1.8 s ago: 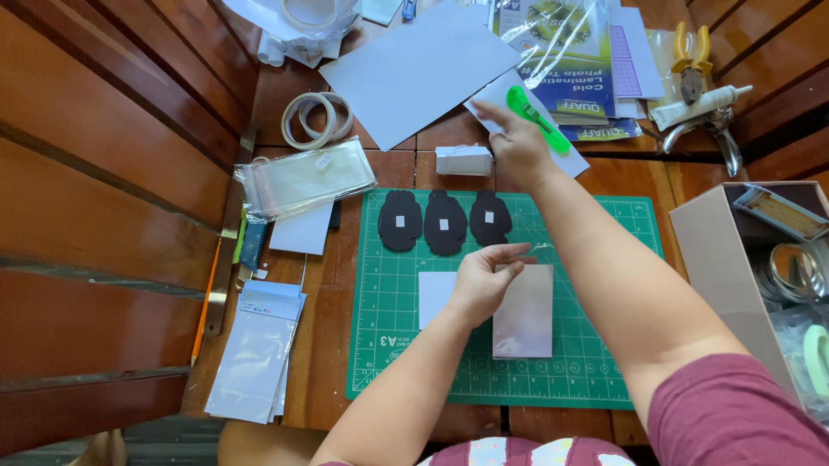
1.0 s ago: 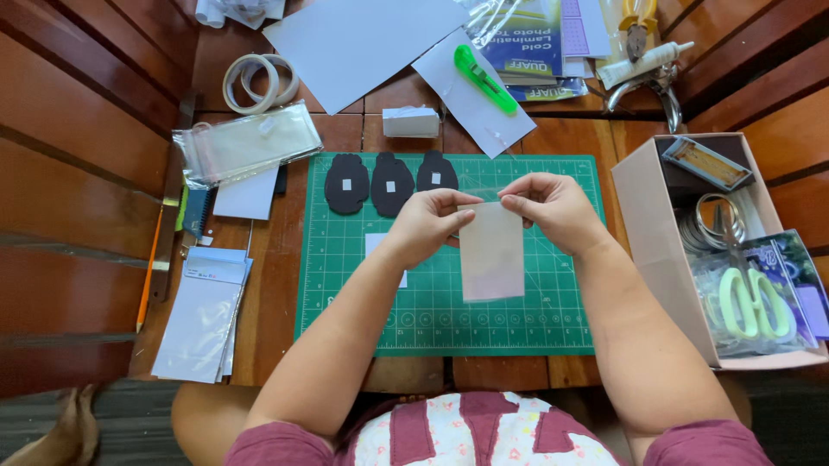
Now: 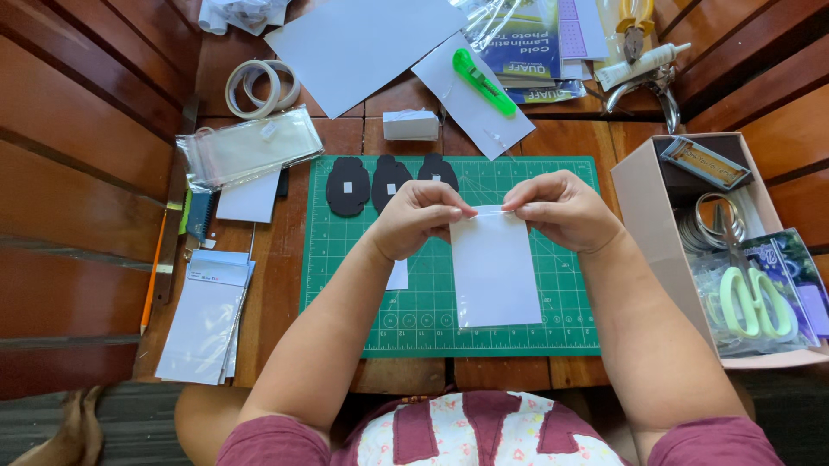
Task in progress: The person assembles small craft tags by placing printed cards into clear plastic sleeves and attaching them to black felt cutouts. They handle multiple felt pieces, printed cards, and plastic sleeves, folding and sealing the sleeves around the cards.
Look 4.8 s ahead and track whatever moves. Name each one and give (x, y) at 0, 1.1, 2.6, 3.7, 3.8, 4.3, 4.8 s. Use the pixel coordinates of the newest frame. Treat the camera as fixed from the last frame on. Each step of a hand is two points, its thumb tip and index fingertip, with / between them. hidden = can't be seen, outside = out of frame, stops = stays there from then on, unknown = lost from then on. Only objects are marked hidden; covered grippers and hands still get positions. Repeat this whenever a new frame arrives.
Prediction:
clear plastic sleeve with baby photo card: (495, 268) (493, 243) (473, 231) (471, 219) (472, 217) (475, 215) (478, 220)
left hand: (463, 213)/(471, 208) (456, 190)/(459, 196) (467, 206)/(462, 202) (481, 191)/(467, 196) (482, 189)/(467, 193) (446, 183)/(455, 185) (459, 185)/(464, 198)
right hand: (518, 212)/(513, 205) (519, 186)/(517, 184) (492, 215)/(491, 166) (480, 191)/(486, 187) (486, 187)/(491, 188) (502, 176)/(491, 176) (471, 193)/(483, 195)

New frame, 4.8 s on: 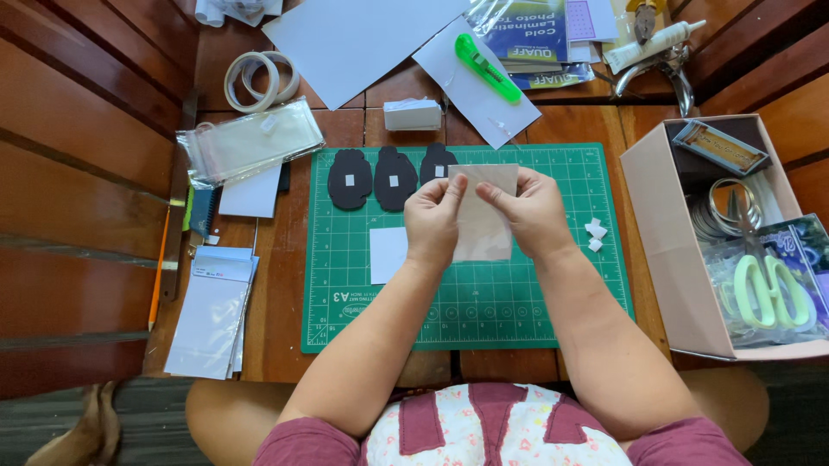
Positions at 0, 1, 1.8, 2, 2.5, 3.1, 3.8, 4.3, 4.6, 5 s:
clear plastic sleeve with baby photo card: (482, 212) (465, 201) (550, 111) (567, 41) (428, 174) (398, 165) (450, 193) (463, 237) (469, 235) (472, 233)
small white card: (389, 254) (389, 254) (389, 254) (389, 254) (389, 254) (387, 261) (434, 246) (471, 234) stops
stack of blue and orange header labels: (720, 148) (720, 148) (720, 148) (720, 148) (720, 148) (720, 148) (720, 148) (715, 143) (705, 139) (701, 136)
left hand: (461, 177)/(467, 190) (446, 184)/(429, 167) (419, 176)/(411, 166) (436, 171)/(421, 149) (437, 178)/(443, 174) (386, 168)/(395, 159) (445, 201)/(447, 170) (448, 222)/(476, 201) (457, 223)/(482, 199) (454, 236)/(482, 201)
right hand: (473, 185)/(487, 187) (481, 216)/(480, 226) (592, 62)/(602, 59) (547, 88)/(550, 94) (449, 192)/(459, 198) (393, 280)/(398, 225) (452, 187)/(457, 184) (737, 119)/(742, 120) (727, 136)/(724, 137) (725, 130)/(723, 136)

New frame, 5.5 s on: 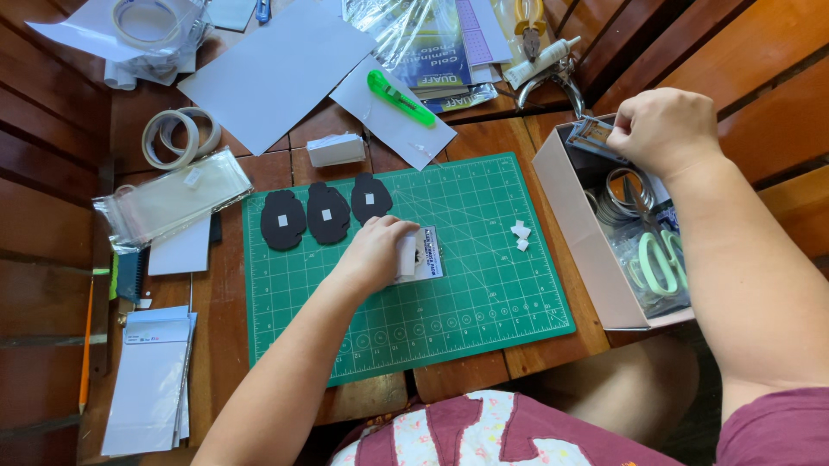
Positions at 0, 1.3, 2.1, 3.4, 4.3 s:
clear plastic sleeve with baby photo card: (413, 256) (414, 257) (414, 257) (416, 257) (390, 273)
small white card: (407, 255) (406, 258) (407, 257) (408, 257) (379, 271)
blue and orange folded header label: hidden hidden hidden (612, 141) (435, 210)
left hand: (398, 260)/(417, 226) (399, 259)/(416, 228) (401, 258)/(417, 228) (400, 258)/(416, 228) (434, 209)/(427, 200)
right hand: (622, 125)/(622, 130) (599, 150)/(578, 139) (601, 147)/(571, 135) (648, 162)/(606, 118) (439, 230)/(438, 168)

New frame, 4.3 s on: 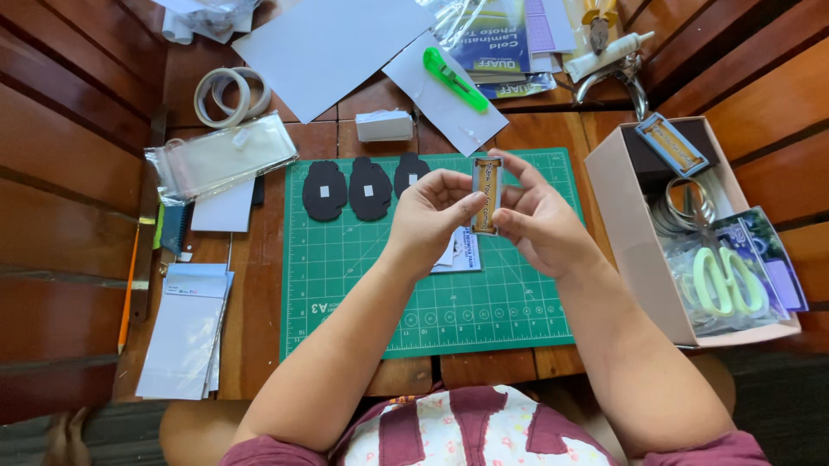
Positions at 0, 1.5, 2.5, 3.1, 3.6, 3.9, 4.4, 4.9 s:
blue and orange folded header label: (486, 195) (488, 160) (483, 169) (487, 167) (488, 166) (487, 166) (457, 155) (456, 173)
left hand: (486, 195)/(478, 185) (461, 197)/(463, 196) (467, 208)/(469, 206) (470, 207)/(471, 205) (472, 208)/(471, 205) (471, 207)/(469, 205) (461, 195)/(461, 193) (459, 202)/(463, 197)
right hand: (490, 216)/(493, 152) (468, 194)/(477, 165) (470, 204)/(473, 172) (474, 203)/(477, 172) (475, 204)/(479, 171) (475, 203)/(477, 163) (465, 190)/(472, 180) (489, 183)/(489, 183)

